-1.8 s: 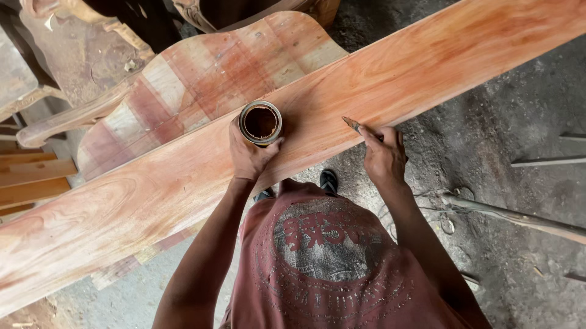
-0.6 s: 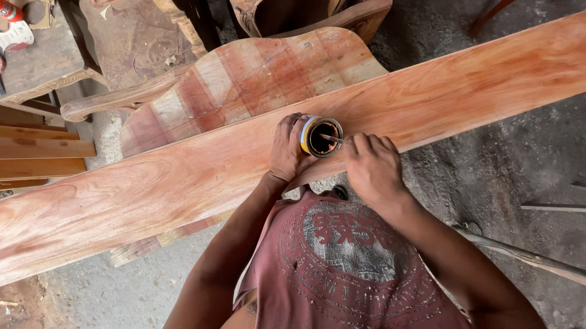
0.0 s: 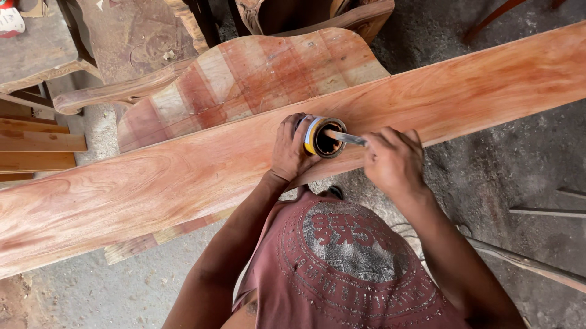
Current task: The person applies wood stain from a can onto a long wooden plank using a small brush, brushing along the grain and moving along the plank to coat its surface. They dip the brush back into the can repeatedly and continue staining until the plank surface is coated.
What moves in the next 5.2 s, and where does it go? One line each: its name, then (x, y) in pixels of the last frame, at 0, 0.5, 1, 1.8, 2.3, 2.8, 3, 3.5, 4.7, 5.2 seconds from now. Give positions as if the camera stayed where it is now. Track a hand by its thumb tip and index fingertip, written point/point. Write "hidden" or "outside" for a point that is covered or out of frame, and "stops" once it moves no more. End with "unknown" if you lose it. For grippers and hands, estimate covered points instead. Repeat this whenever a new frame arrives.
open metal can with yellow label: (326, 137) (307, 126) (299, 126) (300, 125) (301, 125) (300, 125) (299, 125) (299, 125) (301, 125) (305, 124)
small narrow metal-bladed applicator: (350, 139) (404, 154) (391, 147) (395, 144) (374, 153) (392, 146) (389, 145) (403, 135) (382, 128) (352, 116)
left hand: (323, 154)/(310, 116) (316, 146)/(290, 111) (314, 148)/(285, 111) (314, 148)/(287, 112) (314, 146)/(285, 111) (314, 146)/(284, 112) (314, 147)/(286, 112) (314, 146)/(285, 112) (314, 146)/(288, 111) (318, 147)/(290, 109)
right hand: (370, 147)/(366, 138) (413, 167)/(412, 162) (401, 167)/(398, 153) (401, 166)/(399, 154) (388, 170)/(382, 159) (400, 167)/(396, 154) (396, 168)/(394, 154) (408, 152)/(410, 141) (390, 141)/(389, 135) (362, 125)/(356, 120)

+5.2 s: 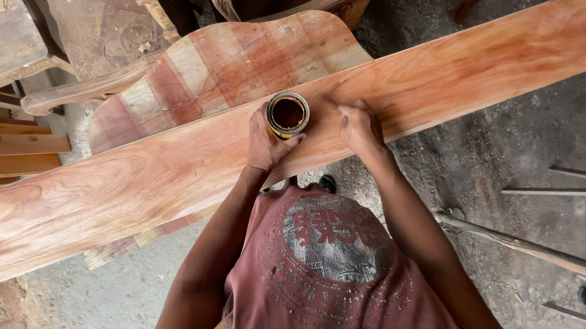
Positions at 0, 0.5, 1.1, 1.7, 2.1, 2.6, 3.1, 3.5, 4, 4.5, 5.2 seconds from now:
open metal can with yellow label: (287, 114) (287, 116) (279, 116) (263, 115) stops
small narrow metal-bladed applicator: (337, 104) (394, 164) (394, 175) (423, 117) (405, 113) (412, 109) (387, 120) (398, 108) (390, 124) (423, 110) (419, 110)
left hand: (302, 138)/(271, 100) (300, 137)/(271, 103) (296, 139)/(269, 105) (291, 129)/(255, 114) (288, 128)/(251, 114) (289, 127)/(254, 112) (286, 127)/(246, 114) (288, 127)/(254, 113) stops
right hand: (347, 113)/(341, 107) (402, 175)/(402, 165) (401, 190)/(402, 181) (434, 130)/(431, 121) (419, 127)/(415, 115) (422, 128)/(417, 116) (406, 131)/(401, 119) (410, 127)/(405, 115) (405, 137)/(399, 127) (432, 125)/(428, 113) (427, 127)/(420, 116)

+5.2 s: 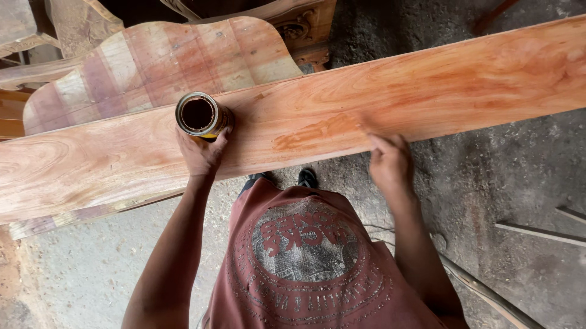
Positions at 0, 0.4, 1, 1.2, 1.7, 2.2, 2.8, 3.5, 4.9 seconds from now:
small narrow metal-bladed applicator: (369, 131) (357, 139) (371, 142) (388, 134) (380, 90) (357, 88) (369, 89) (381, 77) (392, 130)
right hand: (375, 151)/(370, 137) (373, 155)/(370, 142) (380, 162)/(372, 141) (385, 155)/(382, 140) (388, 105)/(385, 93) (374, 100)/(371, 94) (378, 106)/(375, 92) (381, 92)/(382, 85) (401, 145)/(400, 135)

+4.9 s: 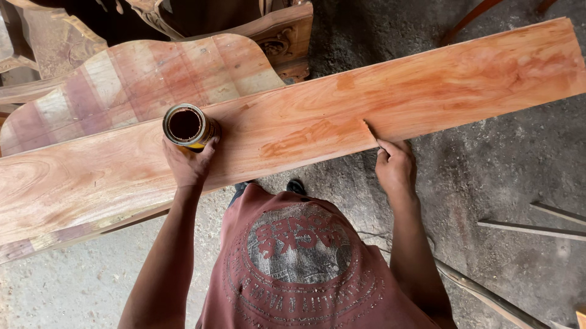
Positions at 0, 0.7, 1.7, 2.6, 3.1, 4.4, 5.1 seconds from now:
small narrow metal-bladed applicator: (373, 134) (404, 121) (414, 119) (418, 109) (396, 105) (399, 98) (356, 140)
left hand: (217, 140)/(179, 123) (213, 140)/(175, 123) (211, 141)/(174, 124) (216, 140)/(177, 123) (215, 140)/(177, 122) (216, 139)/(181, 123) (222, 139)/(191, 118)
right hand: (382, 148)/(380, 139) (408, 134)/(407, 123) (415, 138)/(414, 128) (418, 123)/(416, 113) (407, 112)/(405, 102) (407, 111)/(407, 103) (365, 154)/(360, 139)

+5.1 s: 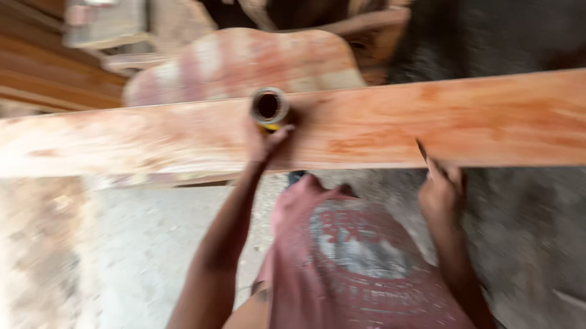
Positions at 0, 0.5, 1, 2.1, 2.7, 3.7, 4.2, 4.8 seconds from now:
open metal can with yellow label: (268, 108) (276, 105) (264, 163) (290, 177) (390, 150) (437, 150) stops
small narrow metal-bladed applicator: (425, 155) (416, 179) (343, 165) (313, 193) (484, 184) (489, 143) (492, 127) (471, 127)
left hand: (292, 127)/(269, 103) (296, 119)/(269, 93) (273, 180)/(246, 145) (291, 199)/(281, 155) (401, 180)/(375, 124) (447, 175)/(429, 122) (450, 179)/(429, 128) (453, 179)/(432, 126)
right hand: (432, 172)/(430, 155) (422, 195)/(424, 183) (367, 184)/(358, 166) (333, 207)/(333, 197) (499, 204)/(501, 194) (507, 157)/(504, 146) (507, 144)/(498, 132) (488, 144)/(480, 134)

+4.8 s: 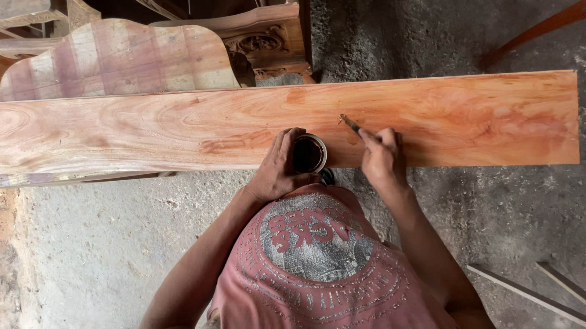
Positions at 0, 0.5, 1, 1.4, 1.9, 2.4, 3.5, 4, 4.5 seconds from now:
open metal can with yellow label: (308, 154) (308, 154) (306, 154) (306, 154) (306, 154) (307, 141) stops
small narrow metal-bladed applicator: (354, 127) (350, 122) (352, 132) (336, 127) (379, 132) (388, 133) (408, 125) (386, 118) (427, 105)
left hand: (319, 180)/(302, 129) (317, 180)/(302, 129) (318, 181)/(302, 131) (318, 180)/(301, 130) (317, 178)/(299, 125) (316, 161)/(300, 113) stops
right hand: (368, 144)/(362, 133) (360, 142)/(353, 130) (367, 147)/(361, 135) (351, 139)/(344, 132) (386, 155)/(380, 141) (399, 151)/(394, 138) (411, 146)/(412, 133) (394, 138)/(392, 123) (429, 124)/(430, 106)

